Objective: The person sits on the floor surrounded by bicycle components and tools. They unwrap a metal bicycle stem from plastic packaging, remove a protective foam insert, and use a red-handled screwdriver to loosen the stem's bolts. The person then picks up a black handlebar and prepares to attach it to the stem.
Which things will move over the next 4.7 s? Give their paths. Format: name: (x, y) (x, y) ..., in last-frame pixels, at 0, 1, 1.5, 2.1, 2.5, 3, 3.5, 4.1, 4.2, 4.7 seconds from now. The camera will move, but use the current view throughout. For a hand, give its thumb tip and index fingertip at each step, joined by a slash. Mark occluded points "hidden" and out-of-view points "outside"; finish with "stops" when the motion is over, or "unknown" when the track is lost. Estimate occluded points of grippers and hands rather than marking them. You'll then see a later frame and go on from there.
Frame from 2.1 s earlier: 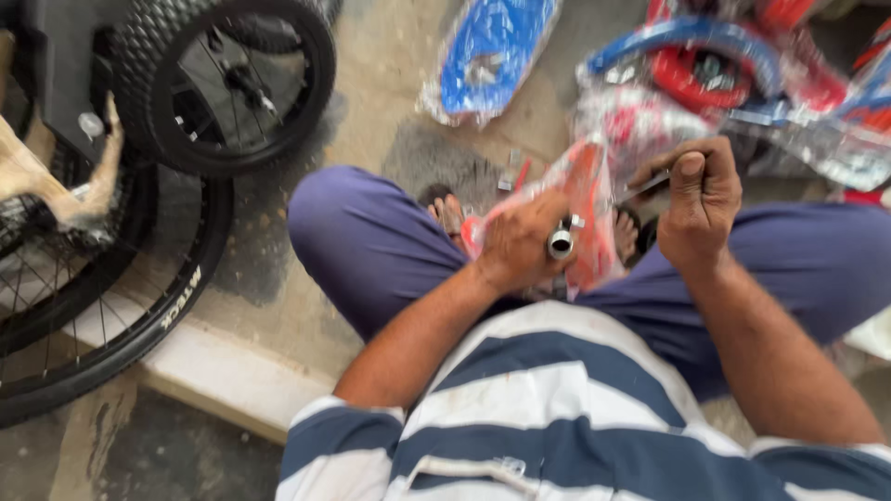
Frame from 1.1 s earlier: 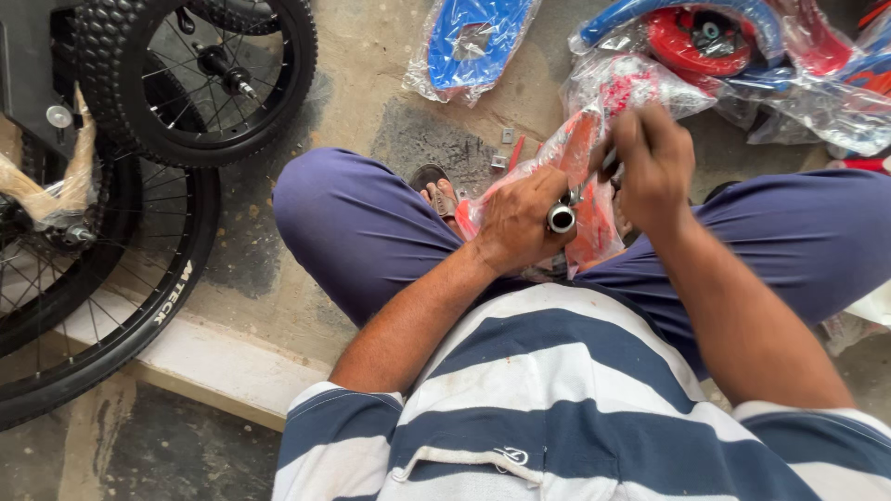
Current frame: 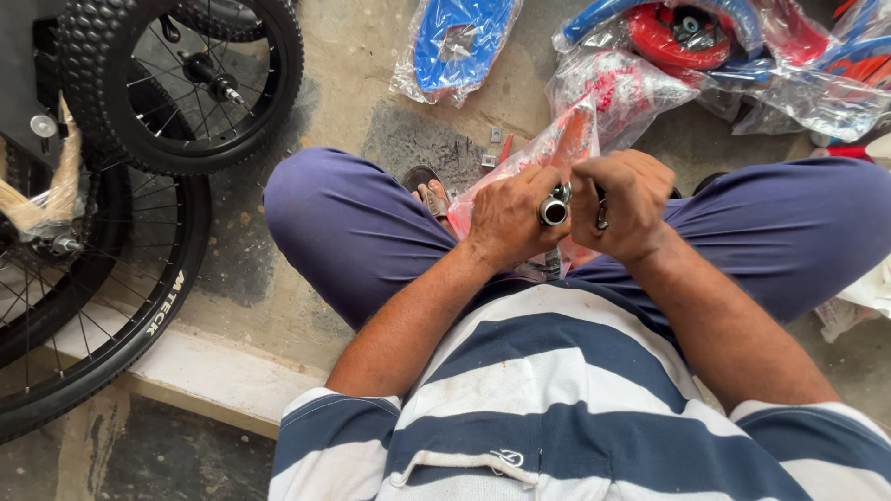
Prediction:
small steel wrench: (599, 209) (582, 196) (584, 193) (605, 152) (577, 198) (581, 182) (591, 164) (598, 185) (597, 182) (642, 125)
right hand: (581, 173)/(584, 170) (582, 214)/(588, 194) (613, 143)/(604, 148) (643, 58)/(629, 74) (573, 211)/(575, 197) (599, 132)/(598, 128) (619, 70)/(609, 91) (598, 150)/(601, 157) (598, 128)/(598, 141) (669, 83)/(642, 119)

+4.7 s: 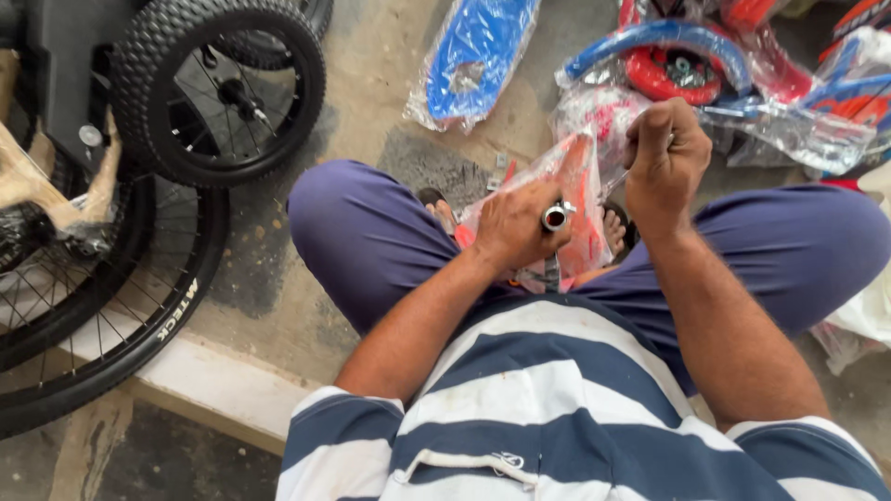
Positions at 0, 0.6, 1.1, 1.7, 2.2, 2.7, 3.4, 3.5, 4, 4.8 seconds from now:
orange saddle with backrest in plastic wrap: (561, 206) (560, 199) (561, 212) (557, 202) (560, 211) (560, 203) (550, 206) (549, 207) (548, 203) (529, 188)
small steel wrench: (633, 150) (591, 220) (583, 179) (580, 212) (591, 189) (579, 228) (571, 213) (574, 209) hidden hidden
left hand: (567, 228)/(556, 209) (575, 230)/(556, 211) (566, 225)/(557, 209) (563, 229)/(556, 211) (563, 225)/(554, 207) (566, 224)/(553, 210) (561, 230)/(554, 213) (557, 225)/(551, 210) (551, 232)/(544, 201) (303, 96)/(346, 70)
right hand: (656, 113)/(634, 146) (585, 222)/(584, 214) (595, 92)/(597, 136) (591, 201)/(590, 221) (637, 103)/(619, 145) (570, 246)/(590, 239) (592, 189)/(590, 210) (601, 157)/(595, 186) (664, 206)/(660, 202) (694, 164)/(673, 131)

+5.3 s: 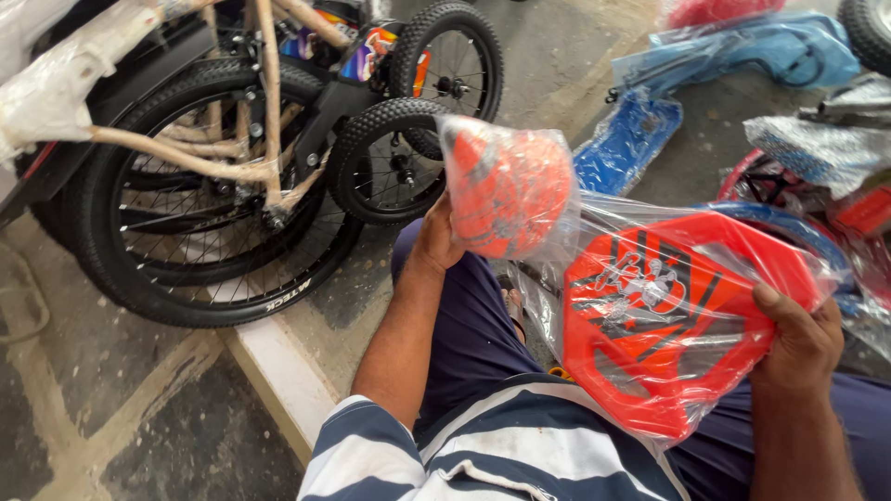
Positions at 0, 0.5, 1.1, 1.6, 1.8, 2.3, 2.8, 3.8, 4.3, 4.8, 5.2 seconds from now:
orange saddle with backrest in plastic wrap: (613, 278) (586, 224) (463, 186) (318, 266) (336, 281) (352, 265) (357, 267) (357, 279) stops
bagged pink and white saddle with black post: (682, 260) (682, 260) (682, 260) (682, 260) (682, 260) (682, 260) (682, 260) (681, 282) (652, 223) (546, 256) (457, 271)
left hand: (445, 178)/(482, 169) (440, 163)/(465, 159) (320, 197)/(346, 195) (208, 291)/(224, 279) (258, 314)/(277, 305) (292, 287)/(311, 283) (298, 297)/(309, 309) (624, 266)/(619, 234) (596, 230)/(606, 214) (511, 237)/(505, 223) (433, 261)/(407, 230)
right hand: (766, 292)/(768, 264) (752, 270)/(781, 258) (739, 284)/(753, 282) unknown

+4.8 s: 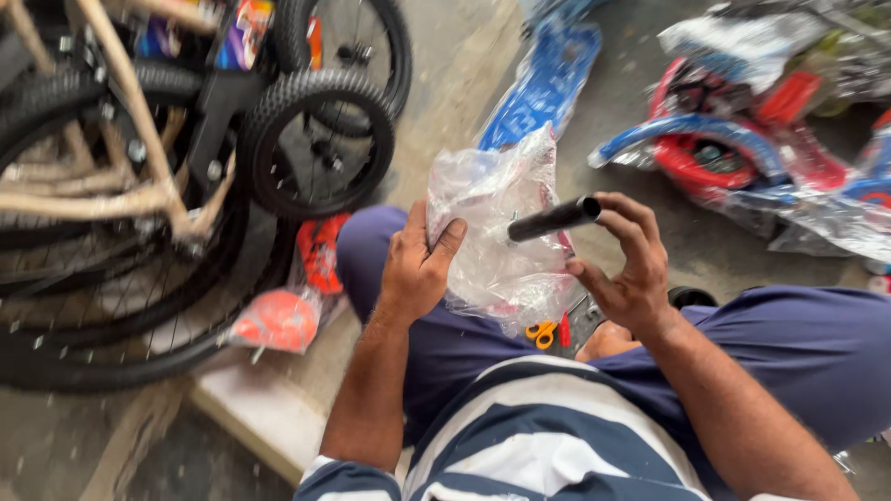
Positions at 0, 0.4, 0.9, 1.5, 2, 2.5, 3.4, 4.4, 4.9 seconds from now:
bagged pink and white saddle with black post: (501, 234) (412, 271) (428, 254) (545, 253) (549, 259) (537, 251) (562, 273) (555, 263) (559, 252)
left hand: (461, 220)/(452, 204) (380, 268)/(343, 240) (462, 283)/(455, 249) (560, 256)/(544, 247) (538, 275)/(539, 246) (539, 284)/(534, 258) (553, 277)/(547, 257) (569, 278)/(555, 260) (567, 266)/(555, 257)
right hand: (565, 263)/(593, 212) (452, 300)/(441, 269) (460, 323)/(456, 281) (597, 279)/(616, 253) (581, 318)/(608, 274) (790, 371)/(797, 374) (642, 405)/(657, 396) (653, 397)/(670, 393) (721, 275)/(742, 265)

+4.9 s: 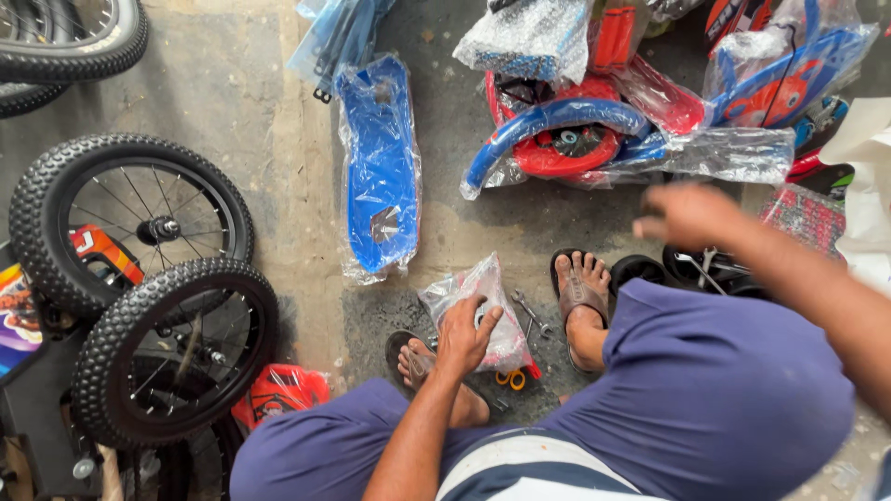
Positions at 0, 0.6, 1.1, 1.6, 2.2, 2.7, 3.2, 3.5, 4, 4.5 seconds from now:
flat bubble-wrapped part: (526, 39) (520, 31) (483, 39) (483, 39) (483, 39) outside (555, 155) stops
curved blue mudguard in plastic wrap: (554, 116) (554, 116) (537, 123) (548, 143) (535, 154) stops
dark riser handlebar in tight wrap: hidden hidden hidden hidden outside outside (615, 30) (634, 7) stops
left hand: (497, 312)/(482, 301) (494, 312)/(478, 302) (496, 313)/(480, 303) (496, 311)/(480, 301) (477, 266)/(457, 253) (472, 230)/(454, 218) (467, 208)/(454, 202) (470, 221)/(455, 211) (465, 233)/(453, 225) (463, 228)/(452, 221)
right hand: (636, 233)/(648, 205) (522, 100)/(568, 18) (528, 150)/(523, 95) (588, 175)/(570, 113) (512, 84)/(501, 57) (499, 63)/(498, 56) (533, 165)/(537, 162) (452, 60)/(456, 31) (517, 18)/outside outside

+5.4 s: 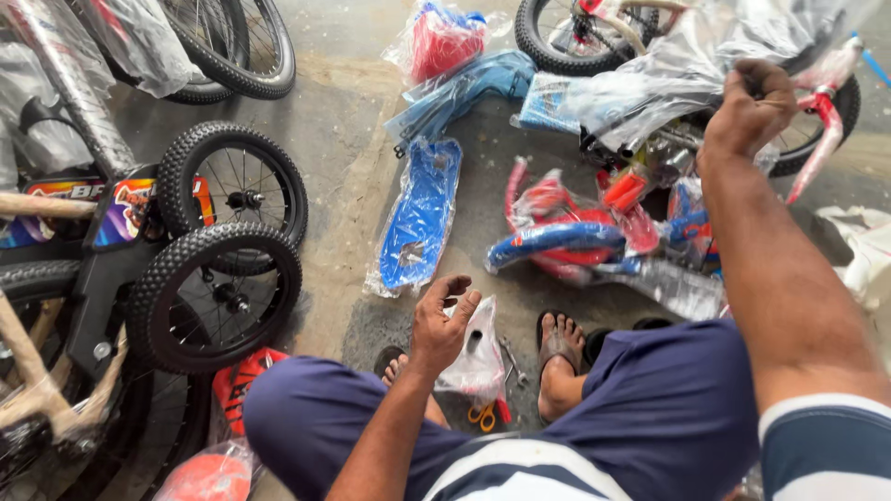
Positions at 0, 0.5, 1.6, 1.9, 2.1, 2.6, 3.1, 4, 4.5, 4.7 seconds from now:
black tubular handlebar in clear bag: (703, 70) (613, 121) (519, 254) (542, 264) (553, 286) (464, 265) (455, 288) (453, 283) (459, 282) (466, 281)
left hand: (475, 293)/(465, 278) (472, 317)/(449, 291) (418, 282)/(429, 314) (422, 286)/(433, 317) (426, 285)/(435, 316) (402, 275)/(416, 305) (435, 282)/(456, 306) (477, 313)/(468, 299) (473, 305)/(469, 298) (459, 294)/(461, 291)
right hand: (731, 73)/(737, 68) (674, 123)/(684, 114) (475, 302)/(482, 297) (459, 311)/(445, 297) (466, 302)/(453, 294) (497, 311)/(513, 306) (510, 289)/(494, 290) (507, 301)/(493, 279) (510, 300)/(505, 273) (513, 289)/(513, 265)

